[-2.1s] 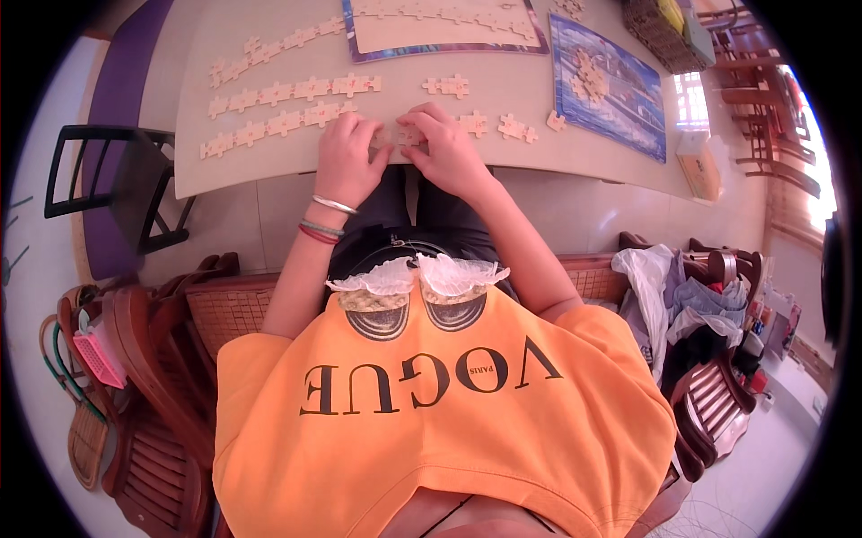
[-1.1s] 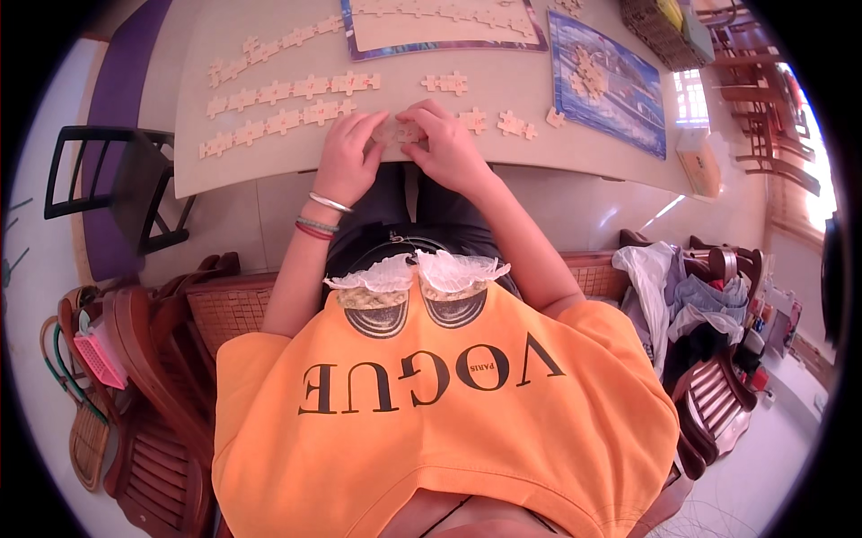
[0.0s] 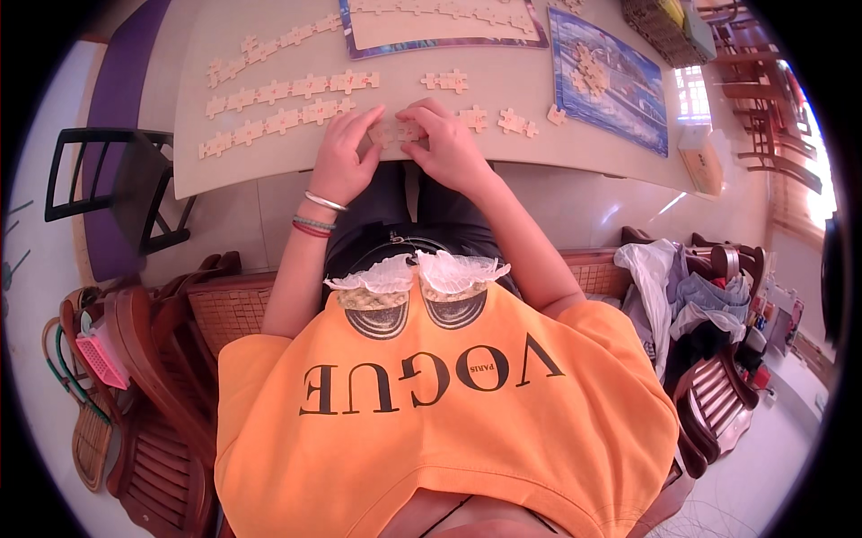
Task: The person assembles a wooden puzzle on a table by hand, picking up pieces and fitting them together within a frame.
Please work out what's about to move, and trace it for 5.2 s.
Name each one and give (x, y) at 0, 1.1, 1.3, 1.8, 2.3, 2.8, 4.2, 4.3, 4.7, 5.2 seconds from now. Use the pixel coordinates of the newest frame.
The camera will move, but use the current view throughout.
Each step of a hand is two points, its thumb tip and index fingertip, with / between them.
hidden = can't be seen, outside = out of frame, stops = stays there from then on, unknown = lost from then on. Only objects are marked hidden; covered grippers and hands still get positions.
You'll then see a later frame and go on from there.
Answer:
left hand: (376, 145)/(384, 107) (374, 149)/(368, 121) stops
right hand: (406, 146)/(400, 120) (401, 149)/(399, 122) (388, 150)/(382, 119) (390, 147)/(382, 123) (390, 141)/(386, 129) (392, 141)/(388, 128) (387, 146)/(384, 133) (387, 146)/(384, 133) (389, 144)/(387, 128) (393, 141)/(392, 115)

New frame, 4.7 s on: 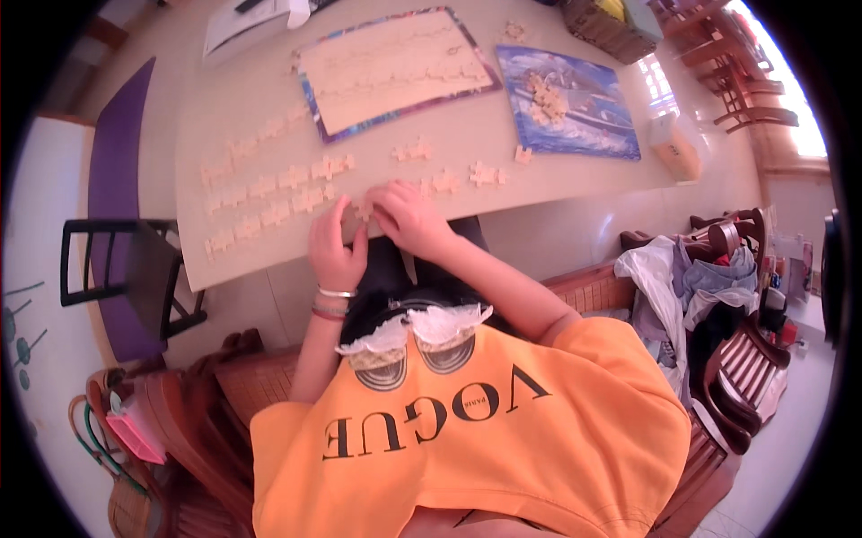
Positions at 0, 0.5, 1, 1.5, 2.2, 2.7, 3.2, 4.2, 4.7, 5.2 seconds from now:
left hand: (363, 221)/(345, 194) (364, 219)/(349, 192) (364, 220)/(351, 192) (355, 220)/(350, 199) (361, 224)/(358, 200) (373, 231)/(360, 199) (374, 234)/(364, 200) (377, 234)/(366, 200) (377, 235)/(365, 200) (386, 229)/(371, 186)
right hand: (377, 214)/(373, 201) (381, 211)/(374, 188) (377, 215)/(374, 192) (385, 221)/(379, 197) (395, 221)/(388, 194) (399, 231)/(391, 199) (399, 217)/(393, 200) (396, 223)/(385, 208) (394, 219)/(376, 198) (392, 217)/(381, 190)

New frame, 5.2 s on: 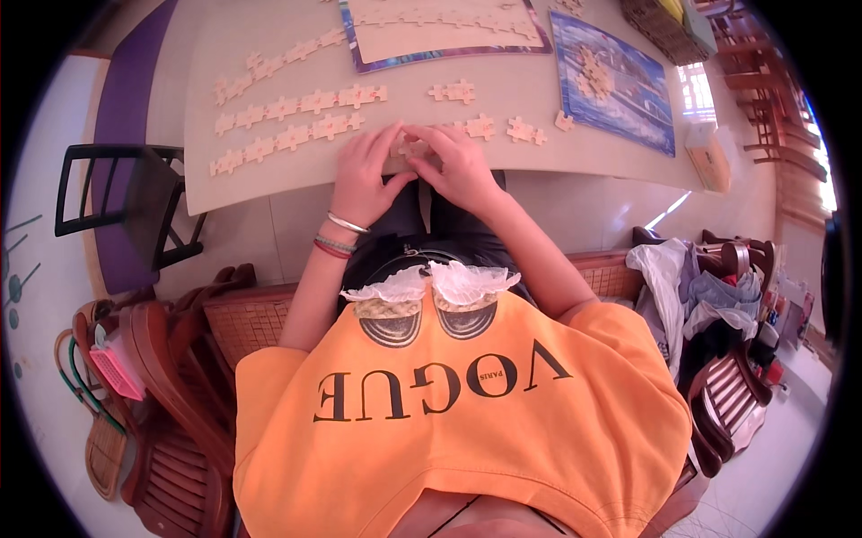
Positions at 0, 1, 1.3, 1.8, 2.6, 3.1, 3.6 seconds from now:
left hand: (407, 172)/(398, 125) (380, 159)/(374, 134) (376, 159)/(380, 144) (390, 160)/(376, 134) (369, 166)/(373, 130) (376, 163)/(380, 137) (393, 161)/(383, 145)

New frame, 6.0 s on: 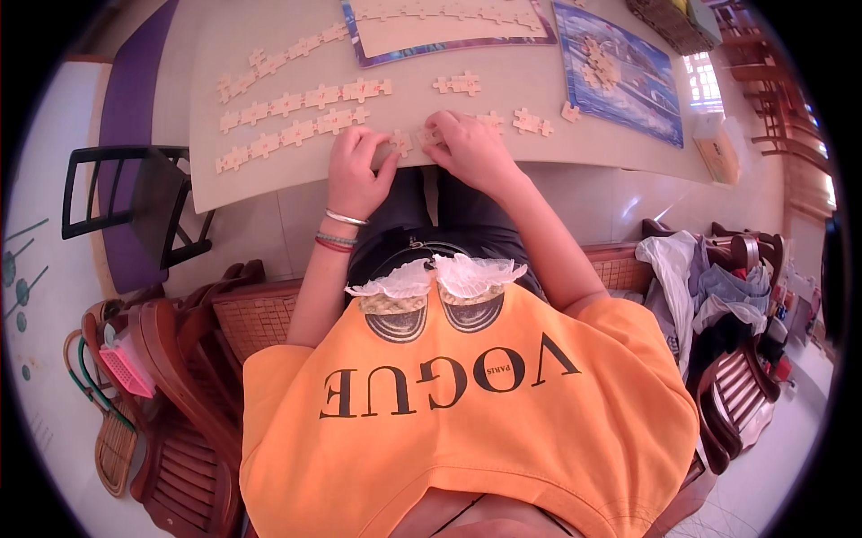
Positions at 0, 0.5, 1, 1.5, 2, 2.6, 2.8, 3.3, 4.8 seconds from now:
wooden puzzle piece: (430, 136) (427, 138) (423, 138) (423, 137) (430, 137) (431, 142) (431, 142) (434, 139) (429, 95)
left hand: (394, 155)/(386, 140) (388, 155)/(384, 137) (400, 164)/(402, 142) (416, 167)/(425, 140) (420, 173)/(436, 144) (407, 166)/(405, 132) (406, 165)/(404, 134) (421, 173)/(432, 145) (423, 138)/(423, 99)
right hand: (430, 146)/(434, 127) (431, 147)/(433, 127) (540, 131)/(541, 121) (536, 132)/(540, 118) (475, 154)/(474, 141) (483, 146)/(484, 122) (469, 149)/(470, 129) (474, 150)/(474, 130) (456, 97)/(446, 74)

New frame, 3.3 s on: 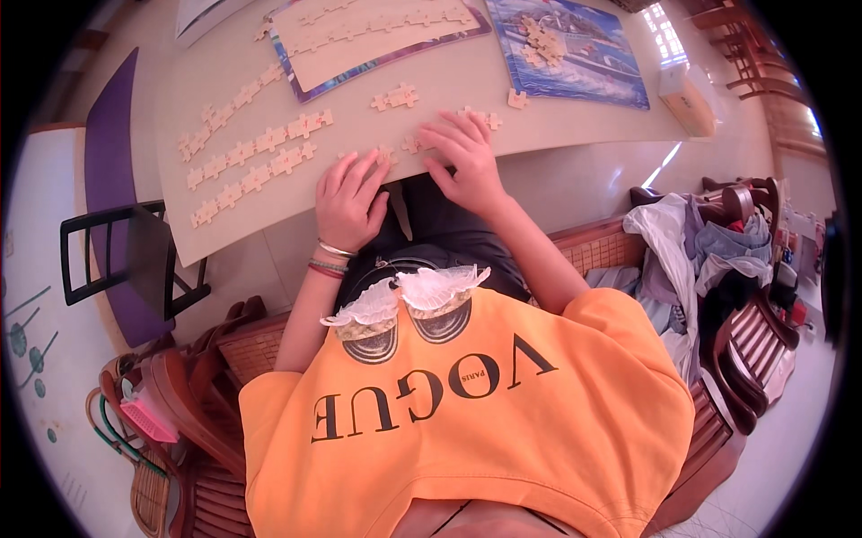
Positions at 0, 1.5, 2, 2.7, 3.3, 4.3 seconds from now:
wooden puzzle piece: (387, 156) (373, 114) (375, 119) (382, 120) (373, 120) (373, 120)
joined pair of wooden puzzle pieces: (395, 98) (398, 105) (401, 108) stops
left hand: (382, 192)/(385, 163) (378, 157)/(369, 119) (383, 157)/(373, 118) (383, 152)/(376, 122) (348, 192)/(325, 158) (344, 155)/(350, 131)
right hand: (428, 159)/(423, 139) (401, 110)/(386, 89) (401, 122)/(385, 116) (417, 106)/(406, 95) (366, 177)/(349, 152) (377, 195)/(363, 176)

